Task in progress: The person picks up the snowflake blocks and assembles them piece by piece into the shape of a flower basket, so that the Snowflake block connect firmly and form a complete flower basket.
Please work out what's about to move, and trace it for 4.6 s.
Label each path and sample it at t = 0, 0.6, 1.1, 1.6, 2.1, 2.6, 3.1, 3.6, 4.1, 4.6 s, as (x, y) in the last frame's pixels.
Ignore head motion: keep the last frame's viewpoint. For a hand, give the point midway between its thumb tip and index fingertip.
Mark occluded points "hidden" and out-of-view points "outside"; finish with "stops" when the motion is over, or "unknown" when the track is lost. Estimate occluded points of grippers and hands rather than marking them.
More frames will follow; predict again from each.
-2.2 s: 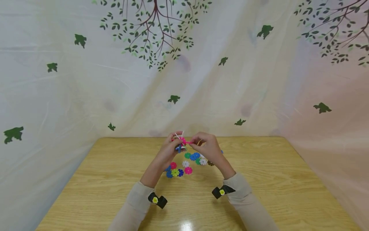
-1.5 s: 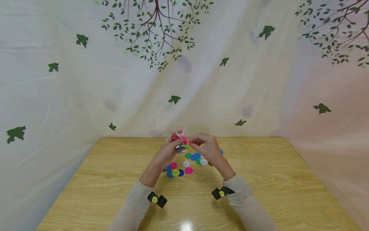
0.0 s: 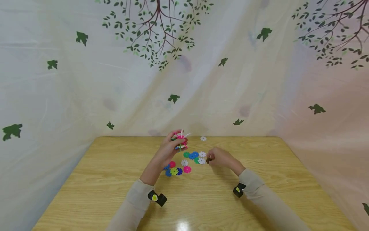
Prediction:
multicolored snowflake block assembly: (180, 141) (180, 141) (180, 142) (179, 142) (180, 142) (178, 139) (177, 138) (177, 138) (173, 136) (172, 137)
brown snowflake block: (209, 160) (200, 149) (189, 139) (187, 141) (189, 141) (187, 138) (186, 139) (187, 139) (182, 138) (180, 138)
left hand: (185, 134) (184, 135) (184, 135) (183, 135) (184, 135) (181, 132) (181, 133) (180, 132) (176, 129) (175, 130)
right hand: (209, 162) (201, 149) (190, 139) (189, 142) (188, 141) (187, 139) (186, 139) stops

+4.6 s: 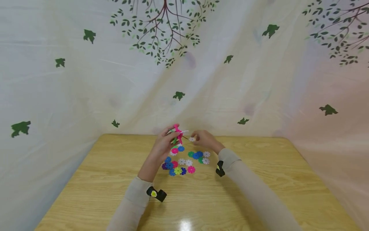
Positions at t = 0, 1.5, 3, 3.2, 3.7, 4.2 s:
multicolored snowflake block assembly: (177, 135) (182, 137) (189, 141) stops
brown snowflake block: (186, 137) (190, 142) (194, 148) stops
left hand: (180, 128) (187, 131) (193, 136) stops
right hand: (193, 141) (198, 134) (195, 135) (195, 135) (199, 130) (215, 150)

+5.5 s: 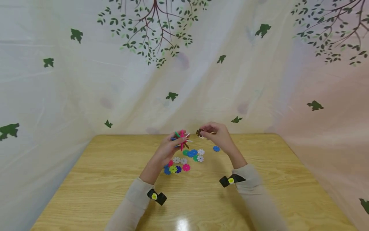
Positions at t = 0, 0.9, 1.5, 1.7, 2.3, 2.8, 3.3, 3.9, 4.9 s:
brown snowflake block: (199, 133) (192, 134) (189, 134) (189, 133) (188, 135) (188, 138) (187, 140) (189, 142) (190, 145)
white snowflake block: (200, 158) (200, 158) (200, 158) (200, 158) (200, 158) (200, 158) (202, 160) (194, 130) (189, 134)
right hand: (201, 132) (193, 132) (191, 132) (190, 132) (197, 140) (200, 159) (202, 159) (195, 128) (190, 131)

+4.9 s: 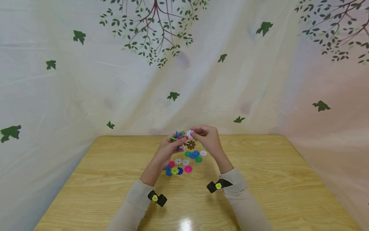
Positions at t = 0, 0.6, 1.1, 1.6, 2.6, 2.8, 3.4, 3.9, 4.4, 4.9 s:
multicolored snowflake block assembly: (181, 141) (182, 141) (180, 139) (180, 140) (181, 143) (181, 144) (183, 146) stops
brown snowflake block: (191, 145) (191, 147) (190, 144) (190, 145) (184, 148) (183, 150) (182, 152) stops
white snowflake block: (190, 134) (191, 136) (189, 134) (188, 135) (190, 144) (189, 147) (189, 150) (191, 150) stops
white snowflake block: (204, 153) (204, 153) (204, 153) (204, 153) (204, 153) (204, 153) (202, 152) (200, 140) (195, 141) (193, 141)
left hand: (186, 136) (187, 138) (186, 136) (185, 137) (185, 138) (186, 140) (187, 143) (188, 144) stops
right hand: (191, 131) (192, 134) (191, 133) (190, 134) (195, 137) (199, 144) (203, 153) (200, 139) (197, 139) (195, 140)

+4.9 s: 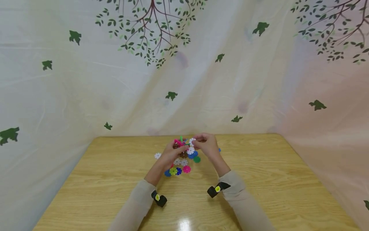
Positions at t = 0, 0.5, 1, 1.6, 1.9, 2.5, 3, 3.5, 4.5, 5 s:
white snowflake block: (191, 150) (190, 148) (189, 146) (184, 147) (182, 147) (182, 151) (182, 152) (182, 153) (181, 154) (178, 151)
white snowflake block: (192, 142) (191, 141) (190, 139) (188, 141) (187, 143) (187, 147) (187, 148) (188, 149) (186, 150) (183, 149)
green snowflake block: (197, 159) (197, 159) (197, 159) (197, 159) (197, 159) (196, 158) (193, 140) (189, 141) stops
left hand: (188, 142) (187, 141) (185, 138) (183, 139) (182, 139) (184, 141) (184, 142) (184, 143) (184, 143) (181, 139)
right hand: (194, 140) (192, 138) (191, 138) (190, 142) (194, 145) (198, 159) (194, 138) (191, 138) stops

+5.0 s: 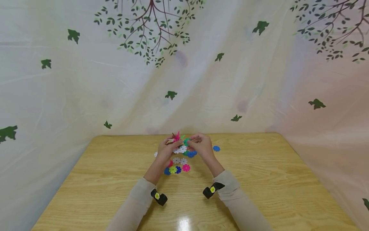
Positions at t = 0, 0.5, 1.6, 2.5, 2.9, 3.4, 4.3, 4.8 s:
green snowflake block: (187, 142) (187, 146) (186, 147) (187, 149) (188, 149) (188, 149) (188, 151) (186, 146)
blue snowflake block: (191, 155) (191, 155) (195, 143) (190, 140) (189, 141) (189, 141) (190, 142) (187, 139)

